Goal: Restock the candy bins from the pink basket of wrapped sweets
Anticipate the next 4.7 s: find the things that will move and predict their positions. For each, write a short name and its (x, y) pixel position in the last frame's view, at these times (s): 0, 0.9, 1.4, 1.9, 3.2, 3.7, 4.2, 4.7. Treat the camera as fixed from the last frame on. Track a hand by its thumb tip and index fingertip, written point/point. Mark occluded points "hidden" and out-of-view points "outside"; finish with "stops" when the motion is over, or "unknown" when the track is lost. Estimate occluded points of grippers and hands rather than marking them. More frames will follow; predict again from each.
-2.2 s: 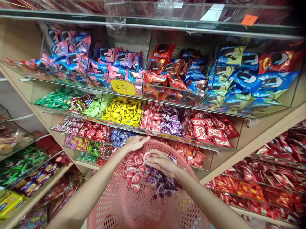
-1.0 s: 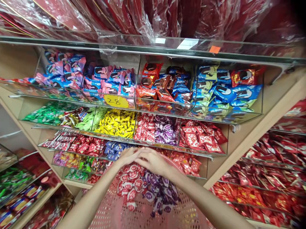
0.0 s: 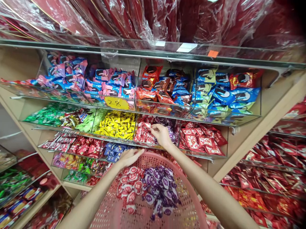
pink plastic basket: (148, 204) (143, 211) (142, 211) (142, 211) (142, 215) (144, 211) (144, 209) (144, 205)
red and white wrapped candy: (148, 126) (146, 171) (145, 171) (143, 175) hidden hidden hidden hidden
right hand: (151, 129)/(151, 132) (152, 166)/(154, 169) (149, 166)/(148, 166) (144, 180)/(142, 163) (139, 204)/(138, 193) (138, 201)/(136, 199) (135, 208)/(133, 206) (128, 210)/(133, 197)

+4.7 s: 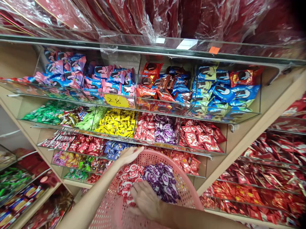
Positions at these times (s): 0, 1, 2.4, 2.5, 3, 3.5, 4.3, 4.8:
pink plastic basket: (145, 201) (147, 199) (143, 211) (143, 211) (143, 207) (144, 202) (142, 212) (143, 212)
red and white wrapped candy: hidden (150, 123) (132, 186) hidden hidden hidden hidden hidden
right hand: (128, 206)/(133, 193) (146, 124)/(148, 122) (134, 194)/(132, 185) (133, 196)/(132, 186) (133, 188)/(131, 186) (131, 191)/(130, 187) (134, 186)/(135, 181) outside/(127, 228)

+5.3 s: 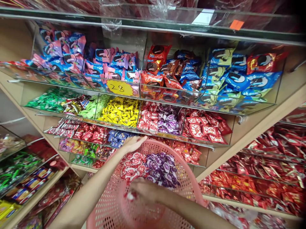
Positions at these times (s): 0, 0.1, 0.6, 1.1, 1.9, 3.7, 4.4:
pink plastic basket: (145, 193) (145, 193) (145, 193) (145, 189) (149, 179) (149, 177) (145, 195)

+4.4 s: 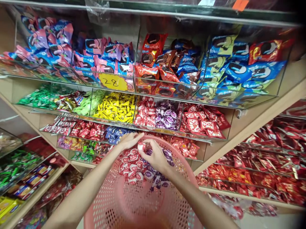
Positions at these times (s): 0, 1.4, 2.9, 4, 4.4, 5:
pink plastic basket: (142, 191) (141, 193) (143, 178) (147, 174) (146, 175) (143, 190)
red and white wrapped candy: (142, 147) (139, 158) hidden hidden hidden hidden
red and white wrapped candy: hidden hidden hidden hidden (154, 107) (145, 147)
right hand: (143, 150)/(143, 143) (140, 163)/(139, 156) (120, 172)/(126, 164) (154, 103)/(154, 101) (154, 109)/(154, 104) (141, 153)/(141, 146)

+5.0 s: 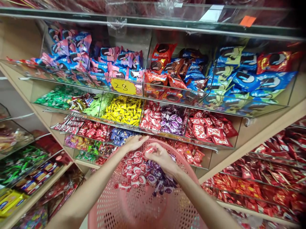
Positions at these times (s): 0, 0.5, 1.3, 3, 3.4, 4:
pink plastic basket: (146, 193) (147, 193) (148, 183) (150, 171) (149, 181) (152, 206)
red and white wrapped candy: (150, 150) (128, 171) hidden hidden hidden hidden
red and white wrapped candy: hidden hidden hidden hidden (155, 116) (142, 169)
left hand: (147, 138)/(143, 142) (147, 138)/(142, 143) (147, 137)/(142, 143) (146, 137)/(143, 142) (147, 137)/(143, 142) (150, 144)/(144, 148)
right hand: (146, 155)/(147, 148) (125, 178)/(125, 169) (116, 189)/(121, 180) (152, 102)/(152, 99) (155, 117)/(154, 110) (140, 174)/(139, 164)

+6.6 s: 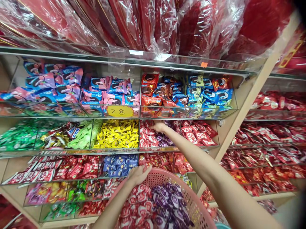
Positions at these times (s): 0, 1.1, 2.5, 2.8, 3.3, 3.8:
pink plastic basket: (155, 211) hidden (157, 211) (156, 203) stops

